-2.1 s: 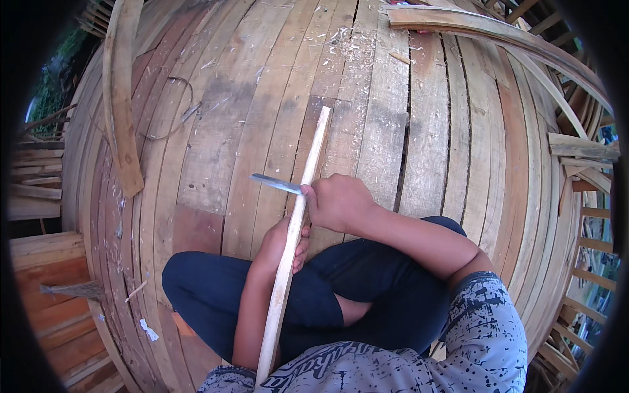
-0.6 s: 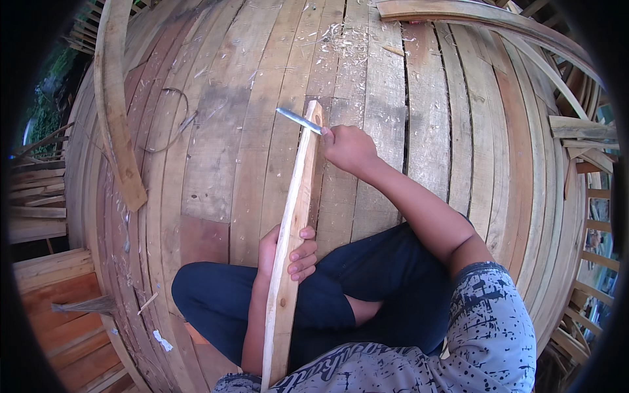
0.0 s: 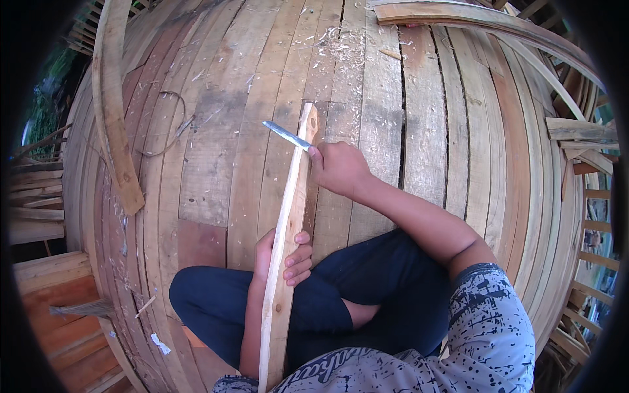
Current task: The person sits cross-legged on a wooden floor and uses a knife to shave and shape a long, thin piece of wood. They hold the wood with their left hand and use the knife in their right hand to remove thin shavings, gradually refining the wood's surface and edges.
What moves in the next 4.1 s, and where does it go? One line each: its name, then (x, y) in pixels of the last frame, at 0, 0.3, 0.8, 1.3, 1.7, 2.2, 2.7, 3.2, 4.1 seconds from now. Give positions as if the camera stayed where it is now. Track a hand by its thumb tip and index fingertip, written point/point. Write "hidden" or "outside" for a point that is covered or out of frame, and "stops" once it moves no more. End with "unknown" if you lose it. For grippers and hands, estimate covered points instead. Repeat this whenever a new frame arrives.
long pale wooden stick: (286, 246) (282, 247) (281, 245) (290, 247) (291, 249) (294, 253) stops
steel-bladed knife: (299, 142) (284, 164) (284, 167) (314, 141) (293, 180) (294, 188) (306, 168) (298, 181) (315, 152)
left hand: (284, 223)/(297, 240) (279, 224)/(292, 241) (281, 223)/(294, 238) (286, 221)/(302, 239) (283, 219)/(301, 243) (284, 221)/(297, 247) (285, 224)/(295, 255) stops
right hand: (321, 139)/(332, 153) (309, 155)/(323, 169) (304, 170)/(321, 184) (319, 156)/(335, 169) (311, 178)/(328, 186) (313, 176)/(332, 182) (320, 164)/(336, 170) stops

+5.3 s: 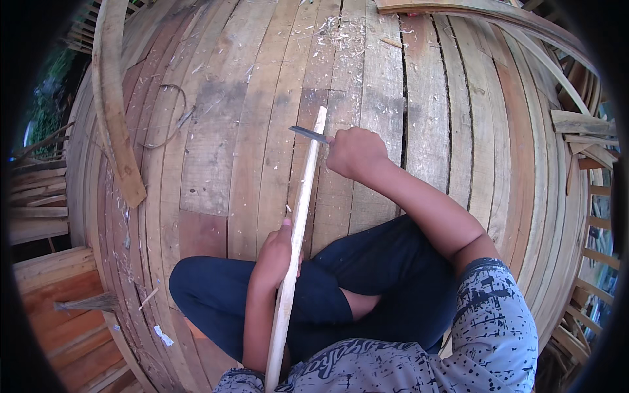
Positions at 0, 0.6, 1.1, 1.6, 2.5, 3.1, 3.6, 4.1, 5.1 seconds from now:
long pale wooden stick: (296, 246) (290, 251) (287, 245) (288, 243) (288, 243) (289, 246) (285, 252) (305, 260) (312, 268)
steel-bladed knife: (319, 138) (318, 128) (310, 137) (307, 138) (303, 155) (318, 134) (299, 178) (300, 200) (329, 129)
left hand: (285, 218)/(301, 243) (293, 215)/(304, 235) (291, 216)/(300, 234) (292, 217)/(301, 234) (291, 216)/(303, 232) (293, 217)/(304, 233) (288, 210)/(300, 226) (288, 212)/(304, 229) (300, 218)/(310, 233)
right hand: (323, 155)/(338, 166) (323, 143)/(337, 154) (325, 142)/(336, 150) (322, 141)/(336, 153) (313, 172)/(328, 178) (330, 142)/(342, 151) (317, 183)/(324, 176) (313, 185)/(332, 194) (345, 127)/(355, 135)

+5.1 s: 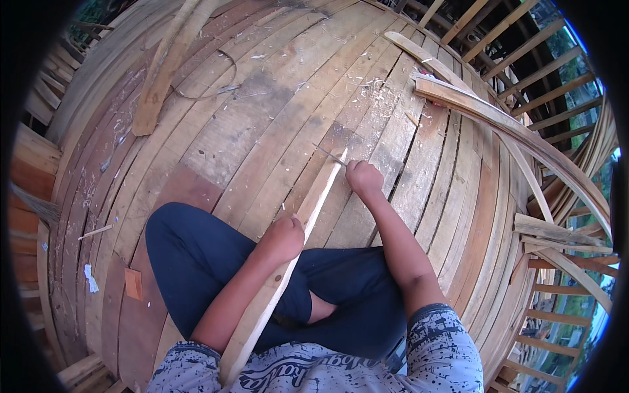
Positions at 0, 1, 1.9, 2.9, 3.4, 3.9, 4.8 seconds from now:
long pale wooden stick: (286, 263) (288, 270) stops
steel-bladed knife: (339, 161) (366, 158) (334, 197) (352, 174) (349, 169) (348, 169) (353, 160)
left hand: (297, 215)/(294, 234) (305, 229)/(299, 233) (304, 231)/(298, 236) stops
right hand: (353, 164)/(355, 174) (373, 163)/(377, 176) (342, 203)/(353, 207) (357, 178)/(365, 187) (355, 175)/(363, 183) (357, 177)/(364, 183) (363, 165)/(361, 171)

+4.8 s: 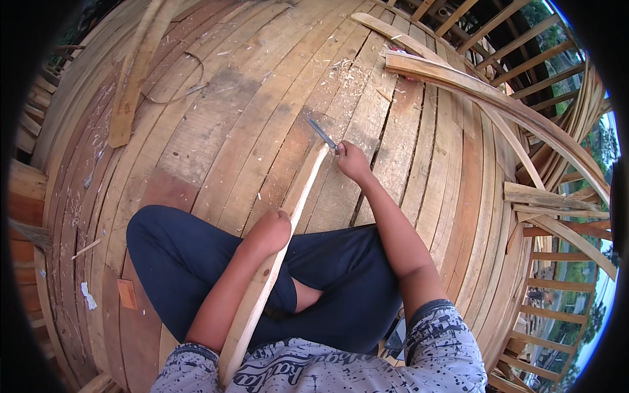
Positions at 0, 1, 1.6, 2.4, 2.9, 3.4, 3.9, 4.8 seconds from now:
long pale wooden stick: (273, 261) (275, 256) (273, 256) (266, 243) (260, 234) (267, 238) (271, 233) (277, 240)
steel-bladed knife: (329, 141) (332, 138) (344, 138) (349, 139) (299, 171) (282, 187) (298, 172) (336, 137)
left hand: (282, 220)/(278, 217) (282, 217)/(278, 221) (281, 209)/(283, 228) (281, 189)/(283, 218) (277, 188)/(282, 208) (285, 200)/(288, 212) (288, 202)/(292, 211) (294, 206)/(299, 220)
right hand: (339, 145)/(339, 151) (336, 143)/(340, 161) (344, 143)/(351, 159) (348, 155)/(350, 153) (303, 181)/(307, 184) (309, 170)/(316, 187) (316, 163)/(323, 177) (350, 130)/(353, 146)

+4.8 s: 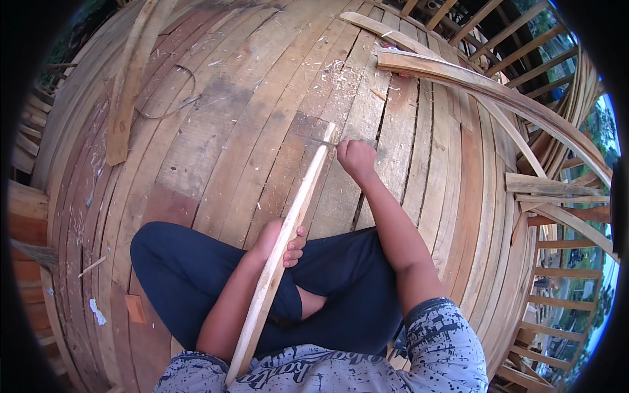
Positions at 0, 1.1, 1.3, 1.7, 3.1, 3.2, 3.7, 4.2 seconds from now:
long pale wooden stick: (277, 252) (270, 235) (273, 237) (263, 233) (274, 256) stops
steel-bladed knife: (328, 143) (364, 133) (324, 154) (279, 185) (302, 178) (293, 177) (306, 175) (303, 177)
left hand: (291, 217)/(297, 231) (277, 211)/(283, 228) (278, 208)/(286, 228) (265, 196)/(277, 220) (276, 211)/(276, 227) stops
right hand: (342, 136)/(347, 151) (365, 128)/(365, 147) (328, 160)/(336, 170) (295, 189)/(310, 191) (308, 183)/(325, 188) (303, 185)/(320, 191) (313, 176)/(327, 182) (310, 187)/(326, 190)

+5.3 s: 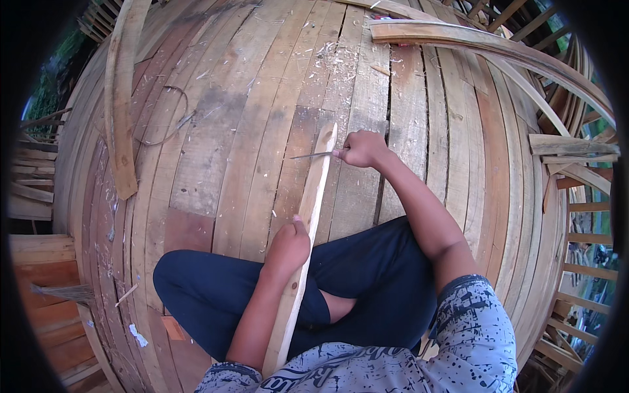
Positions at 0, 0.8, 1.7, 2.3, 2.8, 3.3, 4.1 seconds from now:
steel-bladed knife: (325, 153) (319, 153) (328, 151) (327, 151) (318, 162) (339, 137) (351, 125)
right hand: (335, 154)/(355, 156) (328, 158)/(347, 154) (342, 152)/(352, 153) (343, 143)/(350, 150) (336, 148)/(348, 156) (358, 130)/(365, 141) (366, 121)/(374, 134)

